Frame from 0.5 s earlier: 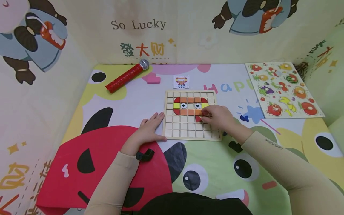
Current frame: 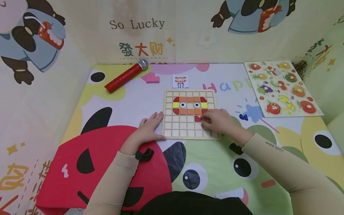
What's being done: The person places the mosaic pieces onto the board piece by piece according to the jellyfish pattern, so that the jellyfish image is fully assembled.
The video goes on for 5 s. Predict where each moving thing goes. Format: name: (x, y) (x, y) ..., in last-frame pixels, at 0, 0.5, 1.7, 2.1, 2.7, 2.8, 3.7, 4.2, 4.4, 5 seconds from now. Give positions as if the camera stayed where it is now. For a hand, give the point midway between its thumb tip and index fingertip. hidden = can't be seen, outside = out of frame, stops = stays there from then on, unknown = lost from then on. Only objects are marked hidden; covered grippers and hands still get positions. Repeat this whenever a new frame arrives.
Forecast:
orange square tile: (230, 121) (230, 121) (230, 121) (230, 121) (229, 119) (230, 119) (192, 117) stops
right hand: (203, 121) (232, 111) (233, 121) (233, 121) (233, 120) (232, 120) (195, 118) stops

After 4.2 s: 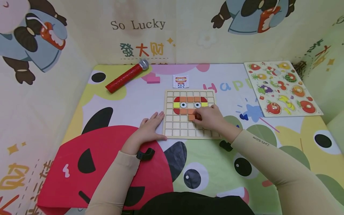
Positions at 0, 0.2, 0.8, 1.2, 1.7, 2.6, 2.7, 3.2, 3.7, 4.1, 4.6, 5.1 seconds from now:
red quarter-circle tile: (232, 132) (232, 132) (232, 132) (232, 132) (232, 132) (230, 129) (230, 128) (230, 128) (231, 125) (216, 120) (195, 116) (185, 117)
right hand: (194, 120) (194, 120) (194, 119) (212, 115) (232, 124) (235, 131) (235, 129) (234, 130) (235, 127) (219, 123) (198, 117) (188, 118)

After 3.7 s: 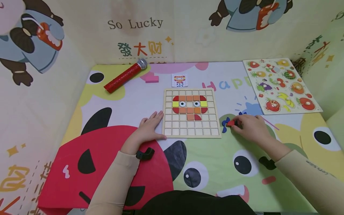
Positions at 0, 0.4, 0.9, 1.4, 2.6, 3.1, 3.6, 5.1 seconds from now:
red quarter-circle tile: (231, 123) (215, 119) (194, 115) (185, 116) stops
right hand: (235, 126) (218, 122) (197, 116) (187, 117) (189, 118) (194, 121) (203, 115) (243, 117)

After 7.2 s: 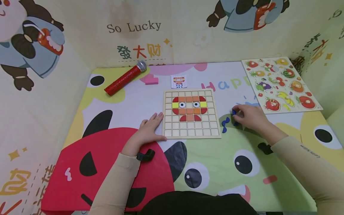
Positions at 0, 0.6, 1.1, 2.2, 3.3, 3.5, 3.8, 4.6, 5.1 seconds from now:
blue semicircle tile: (234, 112) (213, 116) (202, 123) (198, 125) stops
right hand: (234, 114) (212, 118) (201, 126) (198, 126) (211, 120) (226, 116) (243, 116) (248, 117) (245, 116)

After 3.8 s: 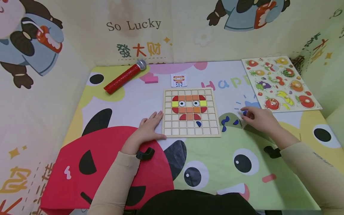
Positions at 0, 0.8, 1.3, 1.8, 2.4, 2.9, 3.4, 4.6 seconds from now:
blue semicircle tile: (245, 113) (245, 114) (243, 112) (231, 114) (219, 112) (216, 111) (218, 113) (214, 113)
right hand: (243, 115) (247, 116) (244, 115) (233, 116) (220, 113) (213, 113) stops

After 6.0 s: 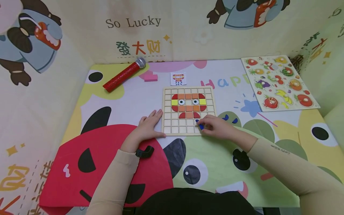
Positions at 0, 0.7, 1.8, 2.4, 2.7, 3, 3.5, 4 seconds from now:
blue semicircle tile: (226, 118) (226, 118) (226, 118) (226, 118) (226, 118) (227, 117) (227, 116) (214, 115)
right hand: (200, 129) (198, 131) (202, 126) (227, 117) (227, 118) (227, 118) (227, 118) (213, 117)

